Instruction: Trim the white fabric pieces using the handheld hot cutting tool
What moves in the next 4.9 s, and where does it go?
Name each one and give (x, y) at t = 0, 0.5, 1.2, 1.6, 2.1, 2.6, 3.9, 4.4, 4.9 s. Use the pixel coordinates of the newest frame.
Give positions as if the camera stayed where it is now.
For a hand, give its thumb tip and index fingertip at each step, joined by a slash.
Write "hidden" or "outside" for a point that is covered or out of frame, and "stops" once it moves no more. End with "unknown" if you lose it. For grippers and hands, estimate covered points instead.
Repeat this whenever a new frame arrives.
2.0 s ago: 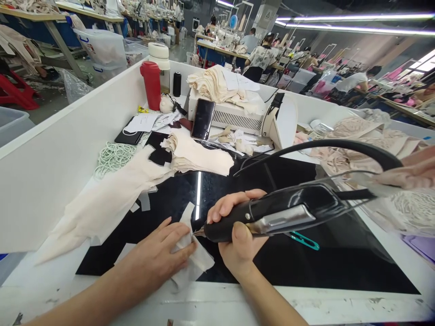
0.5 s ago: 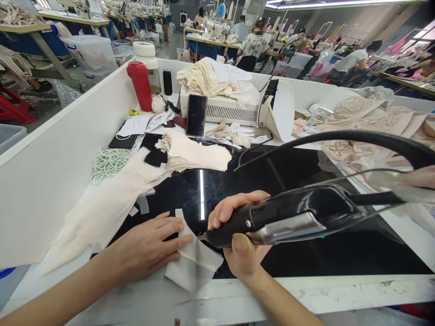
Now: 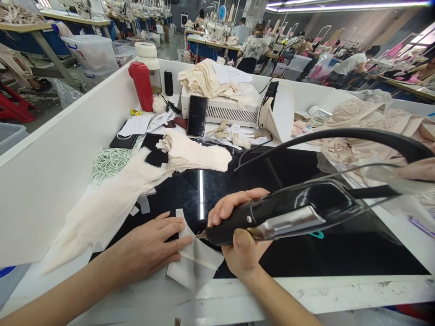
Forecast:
black handheld hot cutting tool: (282, 214) (268, 205) (257, 196) (257, 197) (254, 195) (257, 195) (423, 207) stops
white fabric piece: (188, 262) (188, 260) (190, 260) (190, 260) (188, 260) (187, 260) (186, 264) (230, 277) (191, 237)
left hand: (178, 249)/(192, 243) (178, 248)/(192, 242) (179, 249)/(192, 241) (179, 250)/(193, 241) (175, 250)/(189, 242) (175, 250)/(189, 243) (180, 217)/(177, 226) (191, 231)/(201, 245) (151, 215)/(157, 210)
right hand: (235, 232)/(248, 199) (223, 217)/(237, 192) (216, 205)/(231, 185) (215, 208)/(229, 186) (211, 206)/(228, 184) (214, 206)/(230, 184) (355, 221)/(420, 222) (220, 234)/(193, 250) (220, 228)/(214, 220)

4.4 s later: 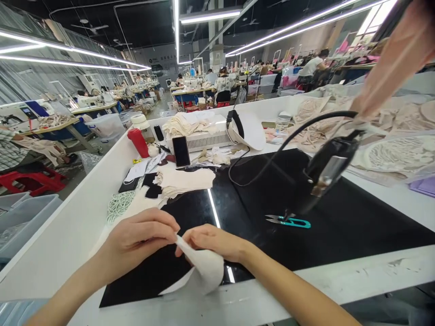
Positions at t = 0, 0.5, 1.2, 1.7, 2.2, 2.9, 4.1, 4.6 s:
white fabric piece: (203, 267) (185, 253) (180, 256) (183, 254) (178, 234) (181, 181) stops
white fabric piece: (133, 208) (133, 208) (133, 208) (133, 208) (133, 208) (133, 208) (133, 208) (99, 244)
left hand: (167, 235)/(175, 244) (151, 239)/(158, 235) (169, 261)/(159, 222) (156, 245)/(161, 228) (163, 226)/(159, 232) (166, 169)/(165, 170) (178, 182)/(179, 172) (126, 223)/(122, 224)
right hand: (187, 233)/(181, 257) (215, 242)/(209, 235) (208, 251)/(200, 237) (204, 243)/(197, 230) (199, 225)/(202, 229) (200, 178)/(196, 177) (193, 195)/(189, 180) (196, 230)/(184, 216)

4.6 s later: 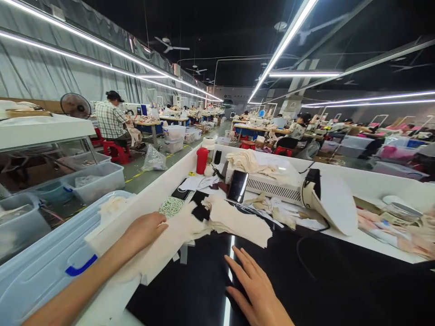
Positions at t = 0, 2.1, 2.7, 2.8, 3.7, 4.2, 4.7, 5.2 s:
black handheld hot cutting tool: outside outside outside outside outside outside (366, 276) (355, 271)
white fabric piece: (165, 243) (217, 298) (222, 316) (232, 305) (224, 296) (221, 295) (219, 295) (222, 291)
left hand: (170, 224)/(165, 223) (219, 269)/(206, 282) (234, 277)/(226, 290) (235, 271)/(234, 277) (246, 322)/outside outside outside outside
right hand: (232, 285)/(225, 257) outside/(206, 311) outside outside/(249, 316) outside outside (331, 275)/(343, 255) (324, 278)/(327, 253)

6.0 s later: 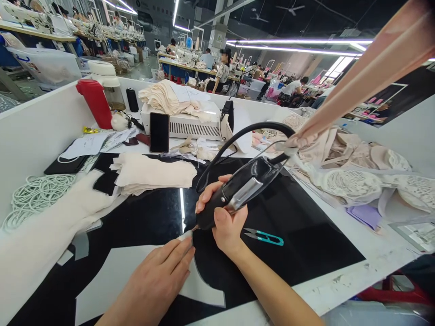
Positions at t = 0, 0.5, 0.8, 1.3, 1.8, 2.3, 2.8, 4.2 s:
black handheld hot cutting tool: (237, 194) (235, 191) (237, 191) (234, 192) (233, 193) (232, 194) (228, 196) (249, 196)
right hand: (213, 208)/(221, 184) (213, 208)/(220, 183) (216, 206)/(222, 183) (213, 208)/(220, 184) (212, 208)/(219, 185) (210, 211)/(218, 186) (205, 213)/(214, 187) (224, 205)/(229, 182)

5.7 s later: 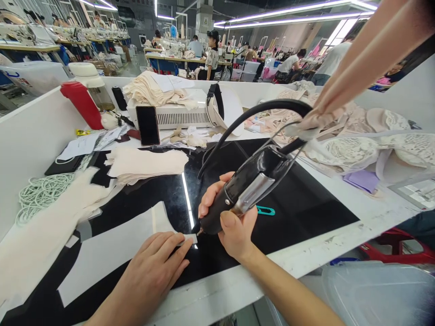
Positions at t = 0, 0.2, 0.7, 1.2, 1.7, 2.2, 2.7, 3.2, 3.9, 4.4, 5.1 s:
black handheld hot cutting tool: (246, 190) (244, 189) (240, 189) (245, 196) (248, 199) (242, 193) (214, 189) (227, 189) (221, 199) (232, 200) (235, 200)
white fabric piece: (122, 246) (122, 246) (121, 246) (122, 246) (119, 246) (115, 248) stops
left hand: (186, 257)/(194, 243) (187, 257)/(194, 243) (186, 257)/(194, 243) (185, 257)/(194, 241) (171, 257)/(181, 245) stops
right hand: (221, 212)/(224, 184) (218, 212)/(223, 185) (213, 209)/(220, 183) (214, 216)/(222, 190) (220, 227)/(223, 190) (219, 213)/(223, 182) (190, 208)/(201, 182) (206, 204)/(214, 180) (199, 223)/(206, 189) (205, 221)/(212, 188) (209, 217)/(214, 187)

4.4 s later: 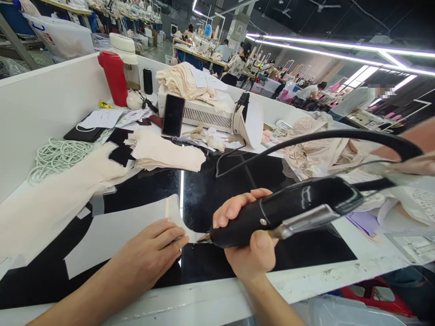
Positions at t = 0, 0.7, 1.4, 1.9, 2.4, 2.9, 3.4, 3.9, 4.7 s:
black handheld hot cutting tool: (285, 213) (283, 213) (287, 199) (284, 190) (276, 187) (276, 194) (277, 195) (282, 198) (275, 196)
white fabric piece: (124, 231) (124, 231) (146, 216) (153, 212) (150, 217) (141, 226) stops
left hand: (178, 248)/(192, 241) (179, 248)/(192, 241) (157, 238)/(168, 229) (153, 238)/(164, 226) (177, 235)/(185, 228) (201, 231)/(202, 231) (198, 232)/(202, 233) (197, 234)/(203, 232) (193, 237)/(201, 233)
right hand: (254, 227)/(254, 195) (251, 224)/(255, 195) (264, 208)/(266, 186) (259, 203)/(260, 186) (252, 198)/(253, 189) (256, 203)/(254, 192) (257, 210)/(250, 195) (265, 217)/(255, 198) (258, 207)/(251, 193)

